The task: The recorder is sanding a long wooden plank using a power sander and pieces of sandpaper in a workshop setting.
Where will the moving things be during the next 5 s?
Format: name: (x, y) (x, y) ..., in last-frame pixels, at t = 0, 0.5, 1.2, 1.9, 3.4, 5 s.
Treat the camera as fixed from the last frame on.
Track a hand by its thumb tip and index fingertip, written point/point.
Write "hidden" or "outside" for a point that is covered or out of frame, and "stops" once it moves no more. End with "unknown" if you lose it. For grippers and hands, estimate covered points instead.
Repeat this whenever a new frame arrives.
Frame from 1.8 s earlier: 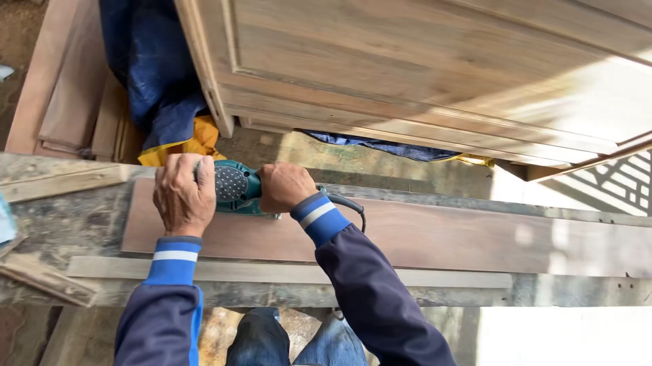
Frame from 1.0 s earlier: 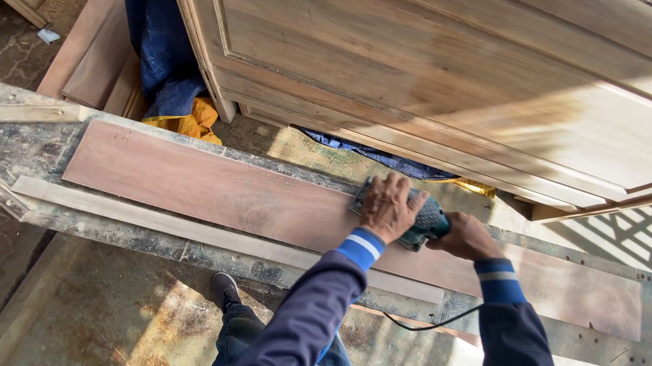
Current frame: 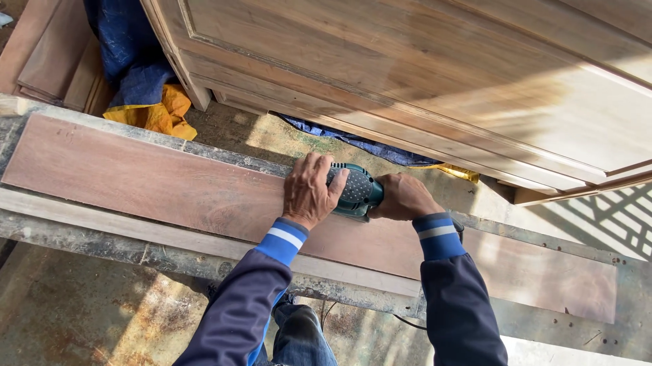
teal power sander: (348, 191) (437, 222) (382, 217) (213, 199) (275, 245) (513, 278)
left hand: (348, 172)/(332, 166) (448, 218)/(425, 195) (376, 190)/(358, 194) (175, 160)/(179, 173) (253, 223)/(251, 229) (256, 248)/(235, 214)
right hand: (370, 216)/(369, 189) (456, 252)/(460, 233) (402, 243)/(408, 223) (241, 223)/(247, 199) (296, 269)/(299, 243) (505, 296)/(517, 299)

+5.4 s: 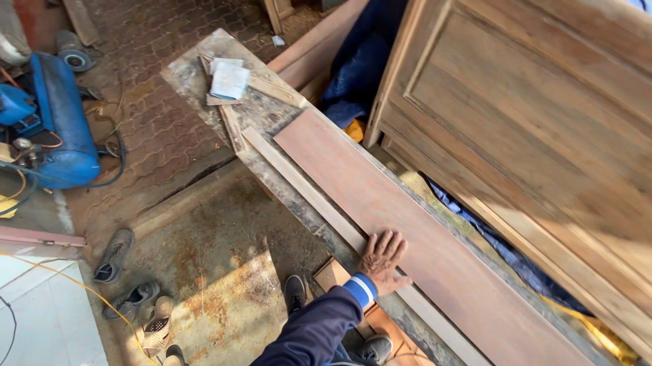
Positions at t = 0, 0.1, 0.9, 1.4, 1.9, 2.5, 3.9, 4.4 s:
light blue folded sandpaper: (230, 81) (230, 81) (230, 81) (231, 83) (214, 77) (186, 99) (335, 162) (331, 162)
worn brown sandpaper: (223, 100) (223, 100) (223, 100) (223, 100) (219, 80) (233, 91) (393, 234) (399, 213)
left hand: (410, 277)/(405, 238) (409, 282)/(405, 244) (195, 157)/(193, 147) (196, 114)/(197, 101) (203, 70)/(207, 63) (175, 91)/(177, 89) (326, 180)/(347, 161) (324, 182)/(343, 162)

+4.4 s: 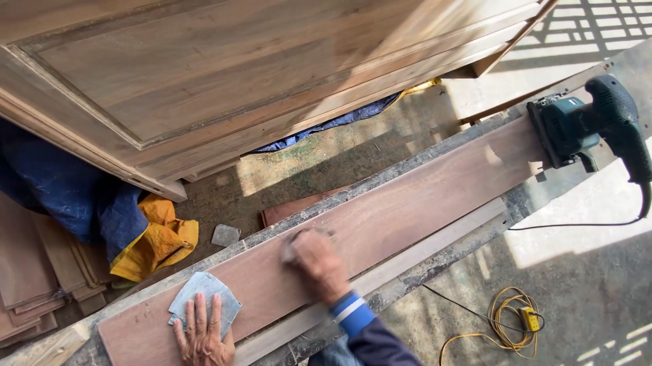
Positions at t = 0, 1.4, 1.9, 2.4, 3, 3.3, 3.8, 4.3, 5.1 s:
light blue folded sandpaper: (204, 303) (288, 256) (290, 257) (290, 256) (291, 262) (226, 298) (219, 299) (220, 296) (218, 293)
worn brown sandpaper: (303, 245) (408, 180) (427, 169) (374, 205) (425, 172) (360, 211) (374, 202) (409, 196) (397, 243)
left hand: (231, 325)/(215, 296) (308, 282)/(302, 253) (312, 282)/(304, 253) (310, 281)/(303, 252) (307, 288)/(303, 258) (247, 321)/(239, 290) (245, 321)/(236, 290) stops
right hand: (322, 246)/(308, 231) (412, 190)/(406, 178) (430, 176)/(427, 162) (391, 210)/(380, 195) (419, 187)/(419, 173) (354, 222)/(349, 210) (350, 214)/(351, 201) (384, 205)/(387, 195) (391, 251)/(390, 239)

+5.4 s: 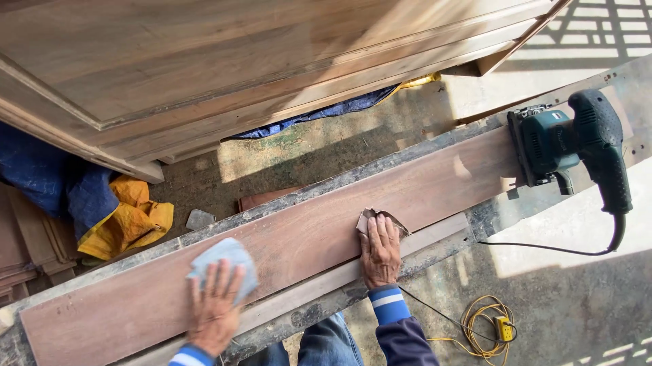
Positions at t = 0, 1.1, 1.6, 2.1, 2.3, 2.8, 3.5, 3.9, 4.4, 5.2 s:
light blue folded sandpaper: (224, 269) (289, 254) (292, 259) (299, 238) (304, 234) (296, 241) (300, 239) (310, 233) (275, 226) (389, 198)
worn brown sandpaper: (380, 224) (483, 184) stops
left hand: (246, 295)/(243, 266) (286, 245)/(264, 224) (278, 250)/(268, 248) (283, 236)/(262, 230) (306, 238)/(278, 207) (291, 236)/(280, 238) (292, 240)/(267, 234) (305, 260)/(294, 237) (272, 237)/(279, 238) (388, 216)/(397, 183)
right hand: (377, 227)/(384, 213) (469, 189)/(477, 181) (468, 185)/(478, 177) (471, 186)/(479, 178) (470, 184)/(479, 178) (469, 183)/(478, 178) stops

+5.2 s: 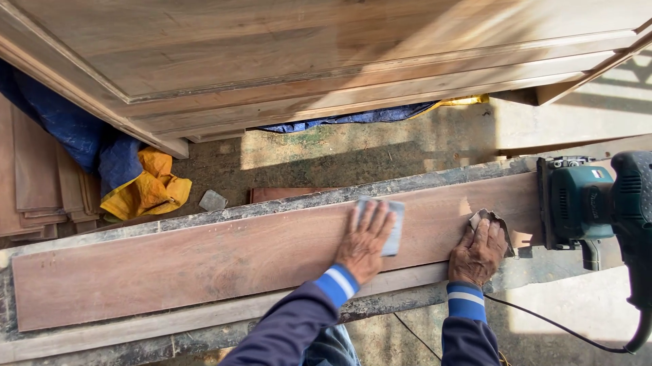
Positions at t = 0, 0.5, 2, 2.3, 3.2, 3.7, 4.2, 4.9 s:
light blue folded sandpaper: (379, 226) (350, 223) (227, 244) (225, 247) (227, 245) (142, 273) stops
worn brown sandpaper: (489, 228) (491, 226) (457, 195) (320, 229) (334, 213) (314, 224) (301, 216) (230, 285)
left hand: (374, 245)/(390, 212) (351, 237)/(363, 205) (228, 270)/(241, 232) (228, 273)/(241, 233) (234, 274)/(240, 235) (147, 295)/(154, 259) (146, 295)/(149, 261) (147, 296)/(154, 258)
right hand: (472, 227)/(484, 220) (473, 226)/(487, 219) (424, 196)/(437, 187) (339, 230)/(334, 214) (324, 227)/(329, 210) (307, 232)/(306, 219) (279, 223)/(279, 212) (241, 292)/(239, 275)

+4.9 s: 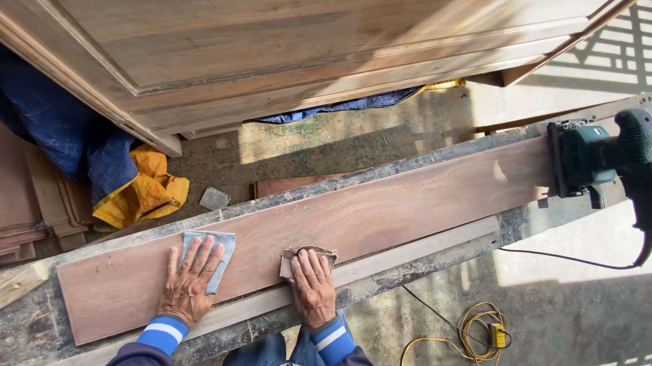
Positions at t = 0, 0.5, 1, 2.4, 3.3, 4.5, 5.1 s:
light blue folded sandpaper: (207, 260) (315, 234) (463, 190) (138, 294) (135, 295) (201, 300) (199, 303)
worn brown sandpaper: (307, 261) (436, 221) (537, 183) (250, 219) (309, 204) (131, 268) (145, 254)
left hand: (216, 286)/(224, 245) (312, 253)/(331, 223) (458, 212)/(476, 184) (168, 309)/(137, 277) (159, 304)/(137, 276) (215, 318)/(199, 290) (218, 320)/(198, 292)
right hand: (317, 267)/(315, 250) (435, 225)/(443, 212) (516, 186)/(522, 178) (251, 240)/(239, 223) (308, 222)/(297, 207) (151, 272)/(116, 277) (161, 267)/(131, 268)

